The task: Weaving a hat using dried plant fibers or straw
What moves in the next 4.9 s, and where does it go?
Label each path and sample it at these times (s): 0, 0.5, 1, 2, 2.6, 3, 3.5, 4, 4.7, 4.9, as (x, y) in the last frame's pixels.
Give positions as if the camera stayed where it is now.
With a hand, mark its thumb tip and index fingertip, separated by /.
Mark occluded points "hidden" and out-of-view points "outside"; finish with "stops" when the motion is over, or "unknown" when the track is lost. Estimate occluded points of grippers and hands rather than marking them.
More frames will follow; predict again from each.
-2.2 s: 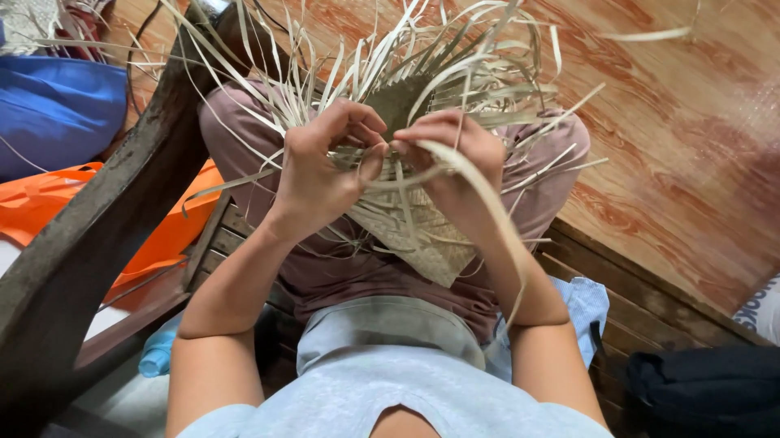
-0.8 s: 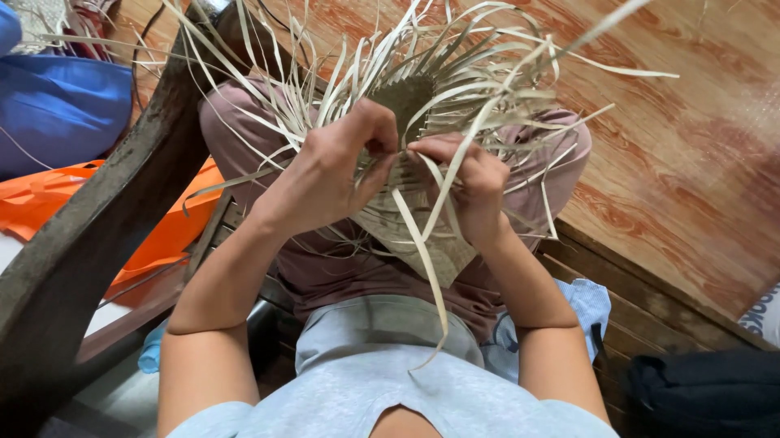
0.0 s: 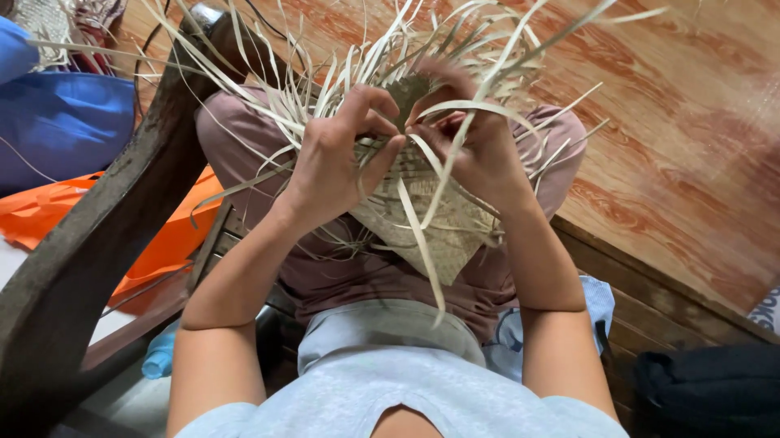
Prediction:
partly woven straw hat: (417, 168) (407, 166) (409, 166) (387, 172) (401, 167) (415, 162) (422, 167) stops
left hand: (398, 141)/(392, 109) (383, 134)/(373, 98) (388, 152)/(378, 106) (399, 160)/(400, 130) (404, 150)/(407, 139) (409, 150)/(421, 137) (413, 161)/(417, 147) (415, 154)/(418, 140) (399, 150)/(405, 136) (405, 155)/(408, 148)
right hand: (411, 140)/(429, 64) (404, 184)/(403, 168) (415, 164)/(409, 153) (422, 158)/(407, 153) (487, 104)/(529, 52) (445, 135)/(442, 133) (433, 124)/(446, 133) (426, 169)/(437, 171) (454, 234)/(449, 181) (425, 209)/(413, 195)

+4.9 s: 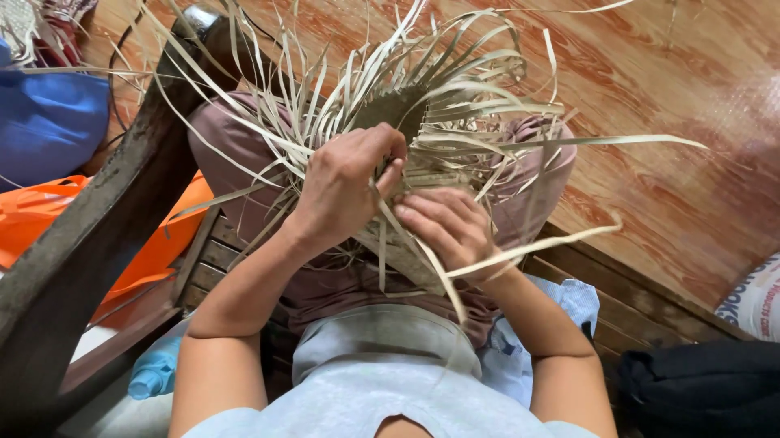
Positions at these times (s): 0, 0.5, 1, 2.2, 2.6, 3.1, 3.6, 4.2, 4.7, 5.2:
partly woven straw hat: (408, 176) (400, 175) (396, 174) (390, 176) (391, 174) stops
left hand: (394, 160)/(398, 154) (400, 166)/(403, 157) (379, 175)/(367, 168) (369, 167)/(363, 166) (374, 166)/(367, 162) (357, 163)/(347, 156) (375, 170)/(372, 179) (375, 176)/(382, 186) (377, 174)/(377, 171) (375, 171)/(386, 161)
right hand: (413, 216)/(402, 201) (418, 165)/(413, 164) (421, 240)/(391, 212) (395, 166)/(388, 163) (392, 166)/(389, 164) (492, 161)/(498, 160) (431, 183)/(418, 169) (418, 178)/(414, 180) (397, 163)/(412, 157) (391, 180)/(392, 165)

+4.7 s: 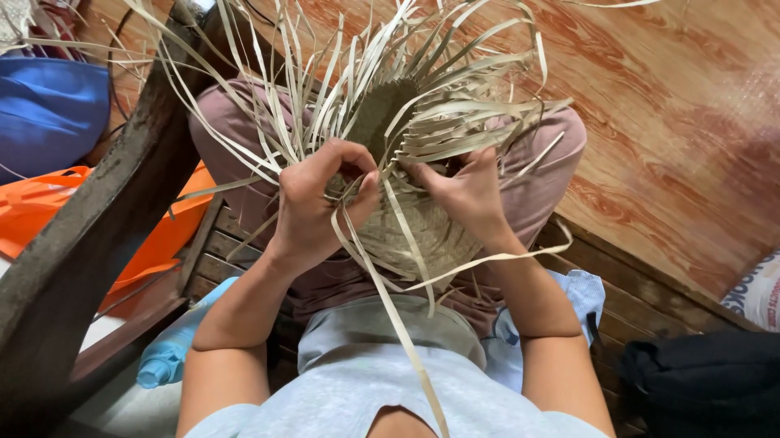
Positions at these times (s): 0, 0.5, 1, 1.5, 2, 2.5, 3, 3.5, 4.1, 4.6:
partly woven straw hat: (402, 173) (395, 174) (395, 178) (394, 183) (393, 184) (392, 181) (399, 183) (415, 183) (413, 179) (401, 180)
left hand: (374, 173)/(374, 171) (373, 171)/(383, 160) (371, 173)/(382, 168) (367, 176)/(377, 176) (369, 169)/(357, 153) (369, 163)/(352, 162) (380, 159)/(396, 144) (393, 168)/(392, 150) (390, 159)/(386, 127) (381, 149)/(366, 127)
right hand: (397, 160)/(413, 154) (390, 179)/(390, 164) (388, 174)/(387, 155) (391, 177)/(386, 176) (385, 199)/(382, 186) (393, 188)/(384, 173) (391, 151)/(390, 148) (413, 147)/(414, 141) (396, 180)/(403, 187) (408, 167)/(411, 162)

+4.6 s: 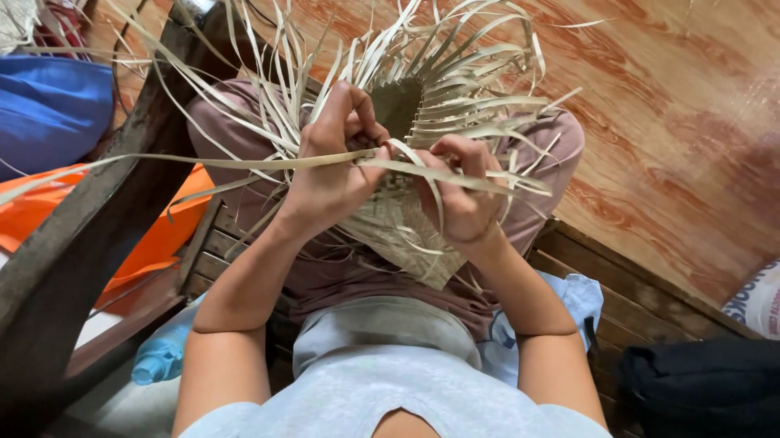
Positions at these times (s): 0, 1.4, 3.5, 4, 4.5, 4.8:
partly woven straw hat: (406, 173) (403, 171) (405, 182) (406, 184) (419, 181) (423, 180)
left hand: (386, 142)/(373, 119) (378, 156)/(395, 139) (407, 175)/(403, 124) (305, 122)/(290, 116) (334, 205)/(335, 191) (373, 88)/(369, 61)
right hand: (413, 160)/(416, 156) (462, 181)/(512, 185) outside/(564, 5) (416, 166)/(421, 161) (448, 135)/(454, 120) (513, 123)/(522, 111)

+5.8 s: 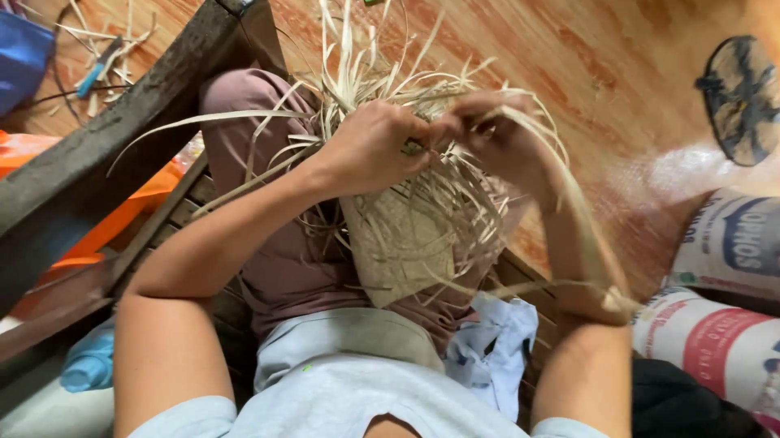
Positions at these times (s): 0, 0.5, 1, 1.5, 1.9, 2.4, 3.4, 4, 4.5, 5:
partly woven straw hat: (408, 195) (410, 195) (421, 191) (422, 189) (418, 186) (416, 187) (420, 186) (435, 185) (425, 188) (421, 184)
left hand: (430, 153)/(433, 154) (412, 159)/(407, 165) (422, 172)/(422, 148) (411, 150)/(398, 153) (412, 152)/(402, 156) (411, 152)/(399, 160) (399, 156)/(396, 156) (421, 162)/(416, 151) (413, 159)/(414, 158) (417, 147)/(408, 144)
right hand: (442, 133)/(443, 141) (453, 145)/(446, 92) (434, 168)/(434, 163) (426, 164)/(430, 157) (384, 186)/(403, 185) (408, 172)/(412, 172) (445, 186)/(446, 187) (438, 156)/(432, 139) (421, 160)/(420, 154) (416, 180)/(409, 177)

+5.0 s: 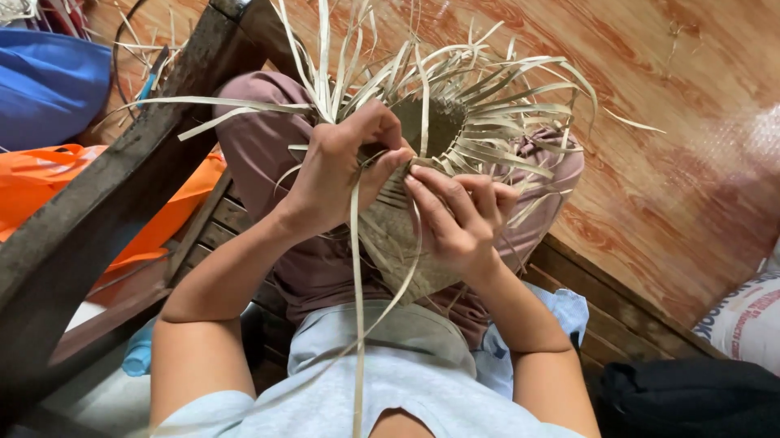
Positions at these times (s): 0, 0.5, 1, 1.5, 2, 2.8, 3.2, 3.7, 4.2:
partly woven straw hat: (417, 189) (420, 189) (419, 190) (420, 192) (429, 196) (432, 194) (431, 193) (430, 190) (420, 191)
left hand: (410, 149)/(398, 147) (408, 156)/(393, 151) (403, 154)/(385, 135) (409, 159)/(396, 160) (411, 168)/(403, 152) (417, 168)/(421, 117) (414, 164)/(423, 137) (422, 164)/(430, 128) (431, 157)/(432, 145)
right hand: (412, 184)/(405, 181) (407, 185)/(399, 189) (416, 180)/(410, 180) (439, 165)/(422, 156) (431, 170)/(447, 107) (421, 194)/(438, 191) (430, 191)/(468, 164) (439, 192)/(444, 176) (444, 191)/(448, 185)

